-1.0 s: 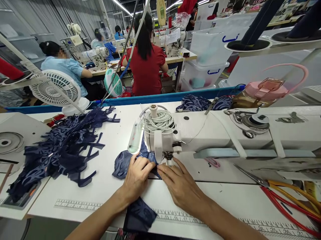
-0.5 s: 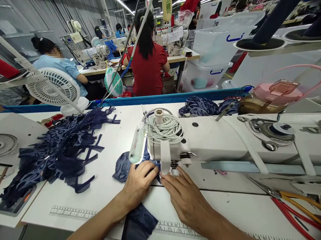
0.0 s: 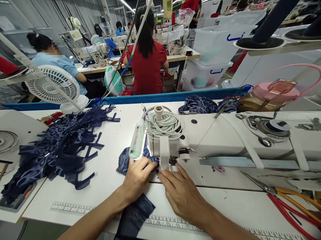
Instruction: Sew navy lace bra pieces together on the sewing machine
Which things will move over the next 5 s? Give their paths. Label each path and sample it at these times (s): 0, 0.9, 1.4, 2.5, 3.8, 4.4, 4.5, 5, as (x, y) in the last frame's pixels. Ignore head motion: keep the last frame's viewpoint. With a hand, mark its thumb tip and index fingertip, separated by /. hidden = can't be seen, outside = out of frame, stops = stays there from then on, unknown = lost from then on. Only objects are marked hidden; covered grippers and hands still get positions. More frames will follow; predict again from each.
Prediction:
navy lace bra: (134, 177) (138, 177) (138, 174) (134, 171) (133, 167) (135, 168) (136, 165) (136, 173)
left hand: (150, 168)/(158, 165) (150, 162)/(148, 163) (141, 167)/(145, 170) (149, 158)/(151, 164) (154, 160)/(154, 163) (152, 162)/(155, 164) (150, 163)/(155, 165) (147, 166)/(154, 168)
right hand: (167, 187)/(158, 176) (172, 170)/(167, 172) (164, 163)/(163, 165) (164, 169)/(155, 164) (165, 171)/(158, 166) (165, 173)/(158, 168) (166, 172)/(158, 168) (166, 171)/(157, 163)

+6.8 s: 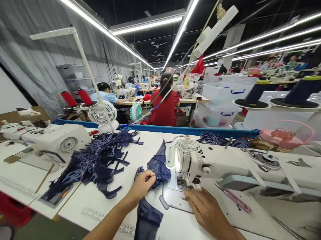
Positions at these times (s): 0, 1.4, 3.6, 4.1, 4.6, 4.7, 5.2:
navy lace bra: (153, 180) (144, 206) (139, 200) (140, 198) (140, 206) (142, 212) (142, 214)
left hand: (156, 176)/(155, 182) (140, 208)/(142, 205) outside unknown
right hand: (190, 198)/(182, 195) (164, 215)/(162, 214) (137, 233)/outside (138, 229)/(141, 239) (144, 230)/(141, 234) (149, 225)/(142, 224) (150, 208)/(143, 209)

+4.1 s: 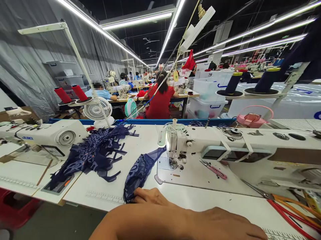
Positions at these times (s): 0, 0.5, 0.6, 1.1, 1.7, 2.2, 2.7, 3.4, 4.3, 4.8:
navy lace bra: (138, 176) (139, 182) (140, 186) (141, 186) (141, 186) (147, 190) (148, 189) (147, 189) (147, 186) (149, 188)
right hand: (138, 199)/(141, 206) (143, 199)/(140, 202) (147, 194)/(141, 194) (147, 181)/(141, 182) (146, 187)/(149, 190) (155, 189)/(157, 193) (156, 181)/(154, 177) (153, 184)/(149, 184) (159, 180)/(154, 184) (158, 183)/(159, 187)

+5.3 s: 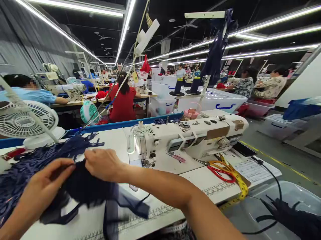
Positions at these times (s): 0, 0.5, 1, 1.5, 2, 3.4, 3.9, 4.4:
navy lace bra: (90, 187) (107, 184) (114, 171) (117, 159) (118, 158) (119, 160) stops
left hand: (78, 166)/(75, 167) (130, 188)/(134, 193) (137, 179)/(140, 177) (141, 168)/(144, 169) (137, 172)/(144, 170) (134, 175)/(143, 169) stops
right hand: (86, 162)/(88, 160) (135, 176)/(135, 180) (154, 168)/(146, 169) (155, 166)/(148, 169) (155, 166)/(147, 167) (149, 167)/(145, 168) (147, 167)/(145, 169) unknown

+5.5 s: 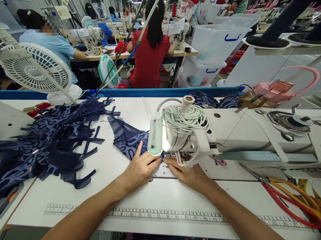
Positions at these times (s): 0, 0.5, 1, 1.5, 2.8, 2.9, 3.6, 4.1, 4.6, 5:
right hand: (173, 163)/(167, 162) (172, 161)/(167, 164) (171, 161)/(166, 161) (173, 167)/(166, 168) (181, 161)/(183, 168) (181, 161)/(183, 168) (184, 163)/(181, 164) (188, 160)/(183, 164) (186, 161)/(182, 165) (190, 158)/(182, 162)

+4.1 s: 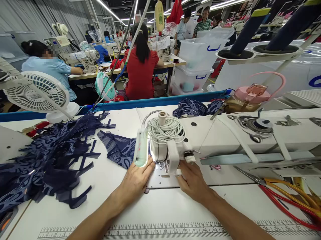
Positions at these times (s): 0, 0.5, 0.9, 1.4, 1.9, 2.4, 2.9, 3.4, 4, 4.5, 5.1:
navy lace bra: (122, 151) (122, 150) (122, 151) (121, 153) (122, 193) (164, 239) outside outside outside outside outside
left hand: (143, 173)/(155, 167) (146, 172)/(155, 167) (148, 170)/(157, 165) (143, 163)/(146, 162) (129, 198)/(135, 200) (163, 224)/(158, 217) (166, 231)/(160, 219) (91, 235)/(96, 237) (94, 228)/(101, 232) (98, 235)/outside outside
right hand: (180, 167)/(175, 172) (178, 168)/(174, 173) (181, 166)/(174, 170) (171, 167)/(172, 173) (141, 206)/(141, 202) (178, 227)/(165, 205) (170, 224)/(167, 214) outside (114, 224)/(112, 219) outside outside

